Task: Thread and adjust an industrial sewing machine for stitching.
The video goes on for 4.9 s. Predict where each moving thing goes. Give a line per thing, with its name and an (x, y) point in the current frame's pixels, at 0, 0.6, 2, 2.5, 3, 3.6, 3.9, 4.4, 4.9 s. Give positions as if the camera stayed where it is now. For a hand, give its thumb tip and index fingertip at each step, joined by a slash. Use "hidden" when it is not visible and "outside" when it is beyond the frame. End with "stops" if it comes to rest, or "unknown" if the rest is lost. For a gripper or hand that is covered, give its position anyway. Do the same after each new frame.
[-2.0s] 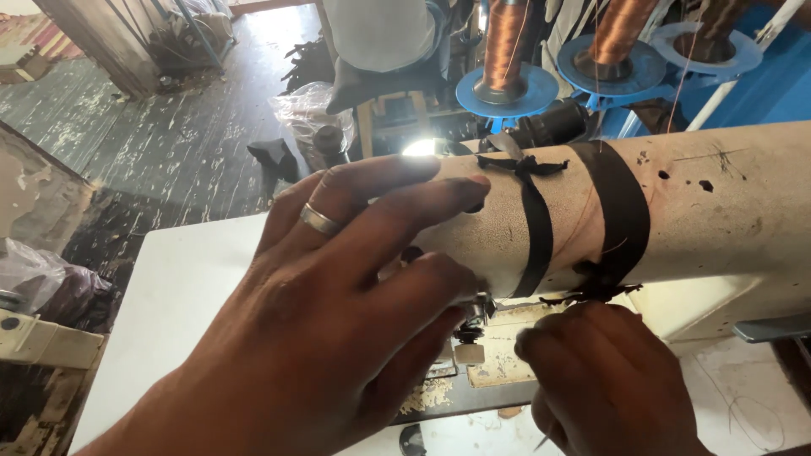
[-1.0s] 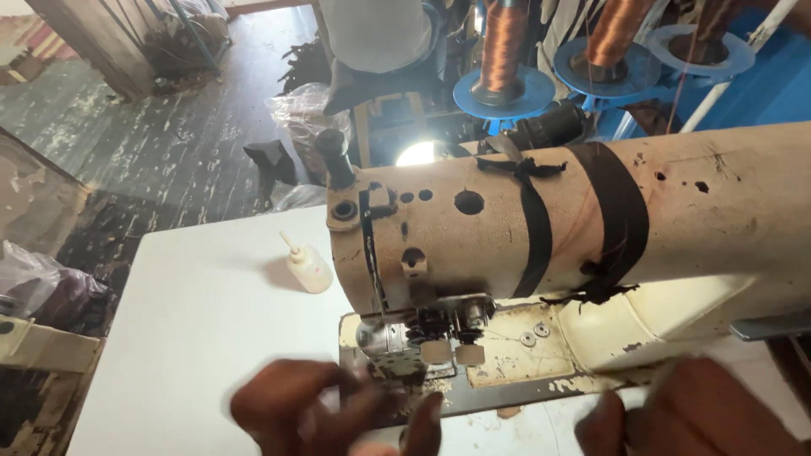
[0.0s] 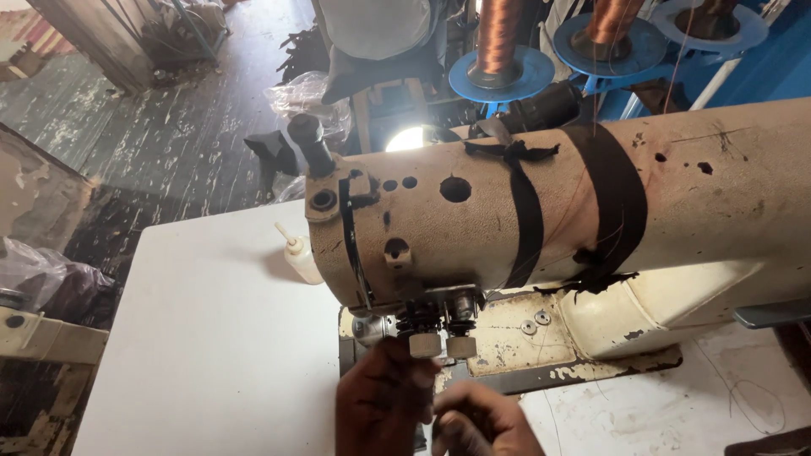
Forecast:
thin copper-colored sewing thread: (433, 403) (429, 342) (421, 325) (427, 321) hidden hidden hidden hidden hidden
left hand: (424, 370)/(429, 369) (429, 356)/(423, 349) (405, 357)/(395, 358) (391, 347)/(385, 344) (398, 350)/(389, 330) (413, 353)/(404, 325) (409, 353)/(397, 326) (400, 350)/(391, 325) (393, 334)/(387, 317)

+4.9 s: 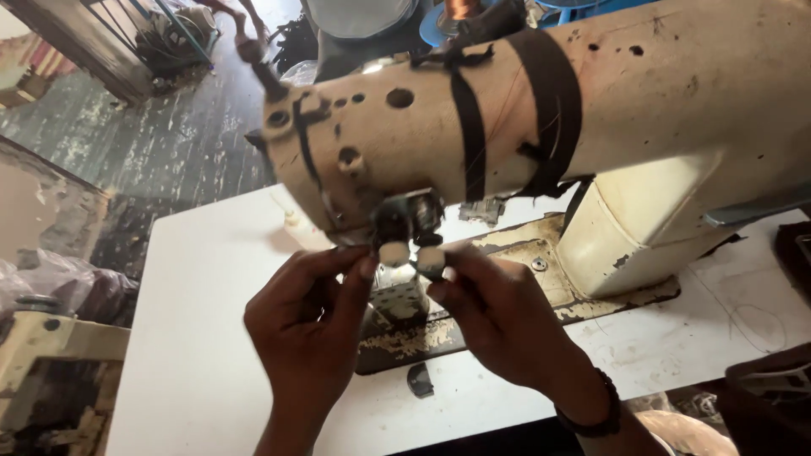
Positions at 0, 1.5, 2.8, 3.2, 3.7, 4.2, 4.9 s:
red-handled thread snips: hidden (493, 318) (503, 265) (505, 259) (503, 256) (485, 290) (507, 344)
left hand: (361, 263)/(355, 249) (390, 265)/(384, 253) (415, 260)/(405, 245) (415, 268)/(414, 245) (404, 266)/(404, 244) (420, 296)/(413, 268) (459, 375)/(451, 357)
right hand: (434, 284)/(433, 261) (439, 312)/(443, 288) (468, 270)/(472, 228) (472, 267)/(468, 230) (478, 265)/(468, 236) (466, 306)/(469, 273) (455, 356)/(451, 342)

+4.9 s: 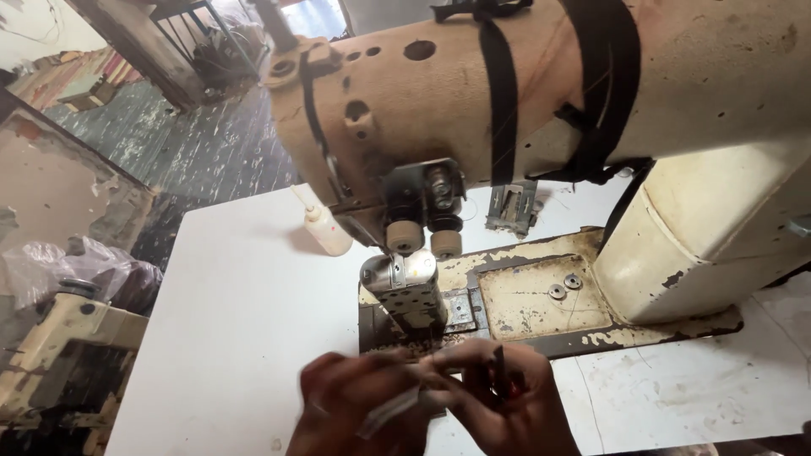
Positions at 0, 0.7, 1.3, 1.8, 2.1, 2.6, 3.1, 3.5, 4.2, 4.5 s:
red-handled thread snips: (499, 372) (545, 394) (468, 397) (527, 366) (557, 351) (557, 317) (564, 315) (542, 296) (526, 301) (525, 301)
left hand: (431, 403)/(422, 380) (433, 411)/(420, 394) outside (481, 406)/(487, 366) (436, 372)/(447, 346) (395, 310)/(389, 290) (377, 275)/(360, 250) (377, 276)/(366, 248) (290, 316)/(278, 311) (338, 324)/(322, 301)
right hand: (438, 380)/(436, 363) (478, 362)/(478, 337) (422, 363)/(407, 310) unknown

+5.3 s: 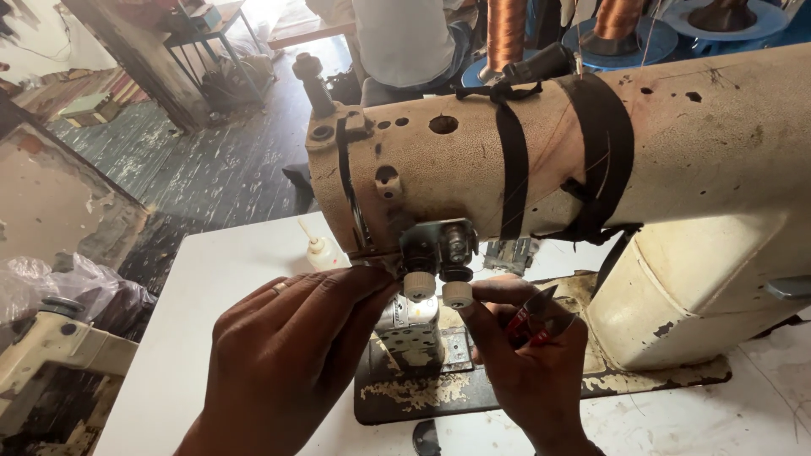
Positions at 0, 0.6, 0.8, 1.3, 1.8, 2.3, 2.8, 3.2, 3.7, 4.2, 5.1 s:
red-handled thread snips: (528, 326) (532, 329) (529, 328) (520, 325) (511, 350) (501, 350) (524, 346) (514, 310) (505, 295) (504, 300) (490, 304)
left hand: (386, 302)/(376, 272) (385, 292)/(375, 265) (391, 296)/(386, 269) (388, 299)/(384, 275) (364, 383)/(382, 336) (383, 328)/(374, 314) (389, 300)/(390, 275) (378, 279)/(395, 252) (383, 278)/(369, 234) (386, 281)/(377, 238) (392, 287)/(387, 227)
right hand: (465, 308)/(470, 292) (468, 310)/(469, 296) (465, 313)/(468, 298) (454, 312)/(461, 297) (435, 347)/(440, 326) (429, 331)/(435, 319) (451, 326)/(458, 318) (450, 298)/(459, 274) (443, 286)/(447, 267) (447, 294)/(455, 275) (442, 291)/(445, 285)

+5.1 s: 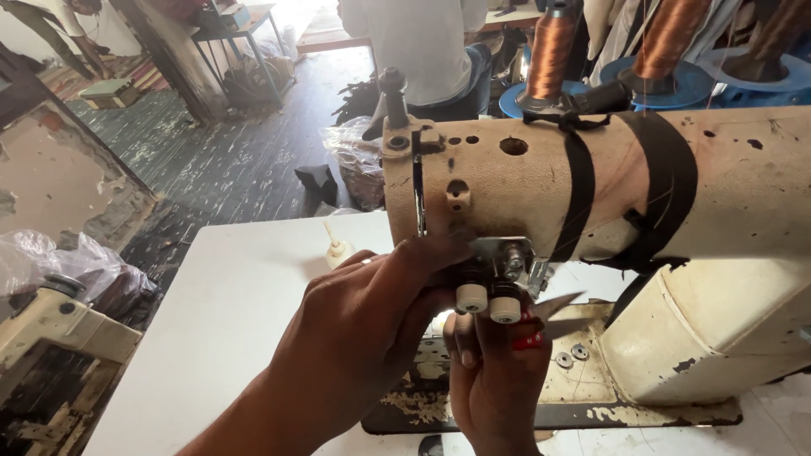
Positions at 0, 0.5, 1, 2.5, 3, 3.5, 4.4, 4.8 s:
red-handled thread snips: (532, 326) (549, 325) (542, 336) (525, 368) (521, 356) (523, 365) (543, 341) (523, 325)
left hand: (456, 301)/(462, 243) (451, 300)/(455, 249) (440, 292)/(460, 212) (451, 326)/(443, 214) (431, 303)/(432, 209) (443, 302)/(449, 194) (445, 311)/(442, 218) (446, 309)/(460, 257)
right hand: (484, 308)/(487, 303) (525, 315)/(513, 304) (491, 313)/(494, 316) (494, 315)/(488, 302) (495, 326)/(490, 327) (473, 319)/(479, 323) (513, 323)/(508, 322) (523, 303)/(505, 309)

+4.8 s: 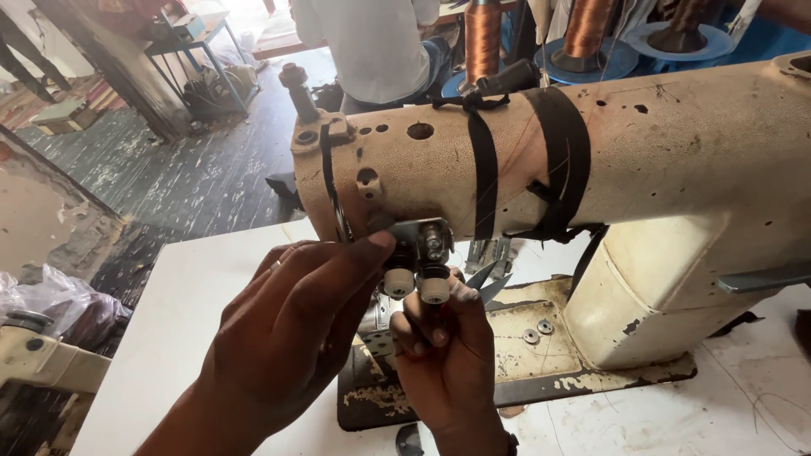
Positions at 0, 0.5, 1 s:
red-handled thread snips: (466, 301) (497, 326) (550, 331)
left hand: (378, 290)/(372, 236) (375, 300)/(388, 257) (448, 304)/(458, 288)
right hand: (464, 281)/(449, 289) (509, 292)/(505, 288) (529, 315)/(531, 324)

